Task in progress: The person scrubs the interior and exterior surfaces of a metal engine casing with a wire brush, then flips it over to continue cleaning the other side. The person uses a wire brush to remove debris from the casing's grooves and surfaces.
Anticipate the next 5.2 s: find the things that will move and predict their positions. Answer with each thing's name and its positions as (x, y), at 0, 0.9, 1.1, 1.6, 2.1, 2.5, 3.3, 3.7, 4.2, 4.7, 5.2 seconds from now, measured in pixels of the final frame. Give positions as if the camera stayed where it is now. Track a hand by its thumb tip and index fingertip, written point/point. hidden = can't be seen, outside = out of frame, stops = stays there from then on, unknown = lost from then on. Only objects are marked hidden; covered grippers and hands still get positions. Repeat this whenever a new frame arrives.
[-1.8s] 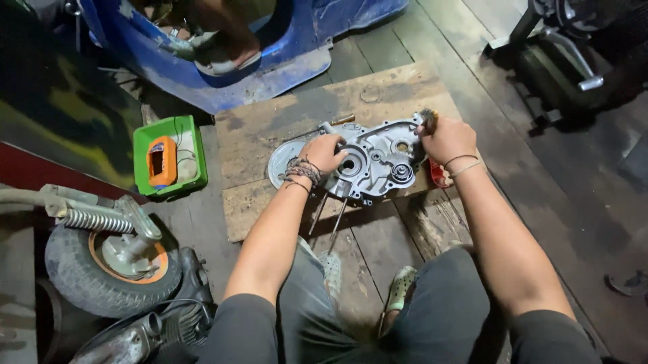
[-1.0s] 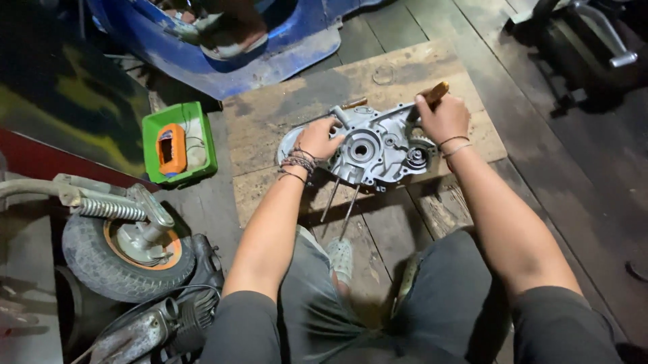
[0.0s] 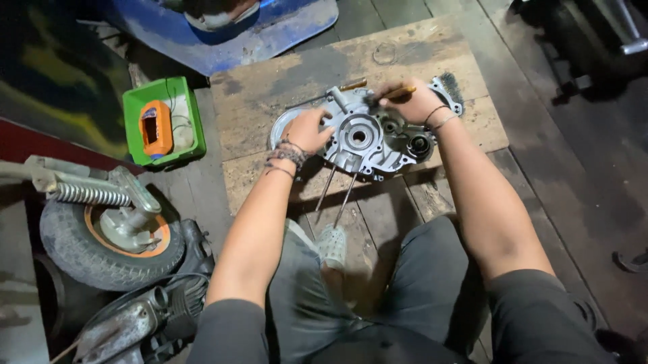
wooden-handled wire brush: (391, 95) (411, 97) (396, 110) (402, 110) (420, 101) (420, 95) (445, 91) (442, 91) (424, 103) (398, 101) (418, 94)
left hand: (335, 127)/(332, 119) (335, 128)/(333, 117) (343, 125)/(340, 115) (352, 130)/(349, 119) (352, 132)/(350, 121) (351, 133)/(348, 122) (351, 129)/(346, 124) (343, 127)/(343, 119) (348, 128)/(347, 119) (335, 130)/(334, 123) (343, 129)/(343, 121)
right hand: (384, 104)/(374, 100) (398, 100)/(397, 96) (379, 116)/(377, 112) (387, 115)/(386, 106) (401, 107)/(400, 102) (400, 103)/(402, 99) (430, 88)/(435, 88) (425, 84)/(431, 89) (419, 100)/(422, 96) (380, 106)/(382, 101) (396, 103)/(398, 100)

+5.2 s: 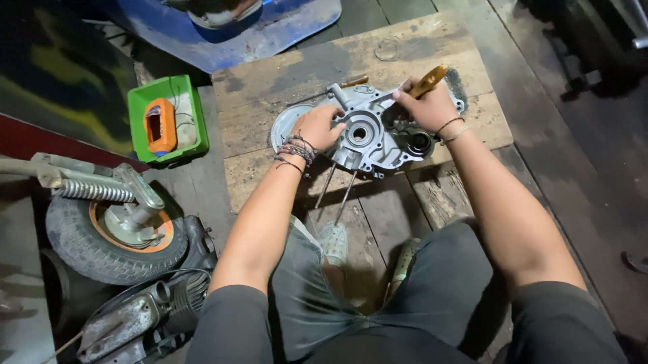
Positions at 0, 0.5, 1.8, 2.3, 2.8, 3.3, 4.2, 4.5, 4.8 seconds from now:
wooden-handled wire brush: (420, 88) (428, 95) (450, 100) (444, 99) (466, 89) (461, 89) (459, 96) (457, 91) (450, 93)
left hand: (344, 124)/(344, 116) (345, 125)/(344, 116) (398, 115)/(401, 105) (386, 114)/(388, 106) (388, 116)/(386, 108) (386, 121)/(385, 111) (389, 125)/(386, 114) (388, 122)/(386, 112) (385, 119)/(384, 110)
right hand: (397, 97)/(400, 94) (407, 105)/(411, 99) (433, 97)/(440, 96) (419, 99)/(421, 95) (453, 87)/(450, 93) (431, 99)/(434, 95) (442, 95)/(448, 94) (442, 94)/(447, 97) (433, 93)/(446, 94)

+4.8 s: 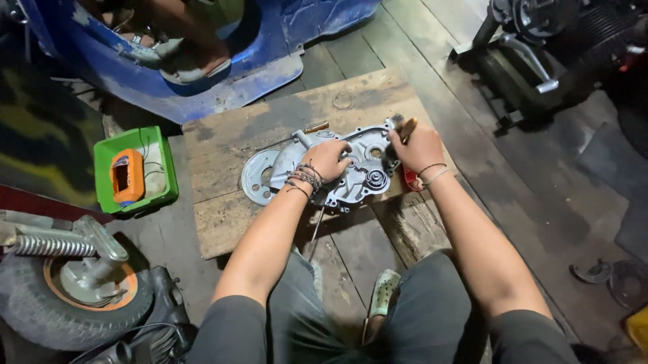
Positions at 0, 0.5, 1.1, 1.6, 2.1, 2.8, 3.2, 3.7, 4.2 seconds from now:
wooden-handled wire brush: (403, 134) (377, 143) (327, 135) (309, 141) (284, 163) (331, 112) (349, 107) (359, 111) (396, 109)
left hand: (350, 159)/(349, 151) (335, 158)/(335, 150) (294, 159)/(293, 152) (274, 160)/(273, 154) (262, 172)/(259, 166) (262, 170)/(261, 164) (277, 167)/(274, 160) (294, 163)/(291, 157) (314, 157)/(313, 150)
right hand: (389, 135)/(400, 135) (369, 142)/(373, 135) (306, 144)/(310, 149) (297, 144)/(307, 148) (271, 172)/(291, 179) (313, 111)/(319, 113) (333, 106)/(335, 107) (349, 112)/(350, 112) (382, 105)/(385, 108)

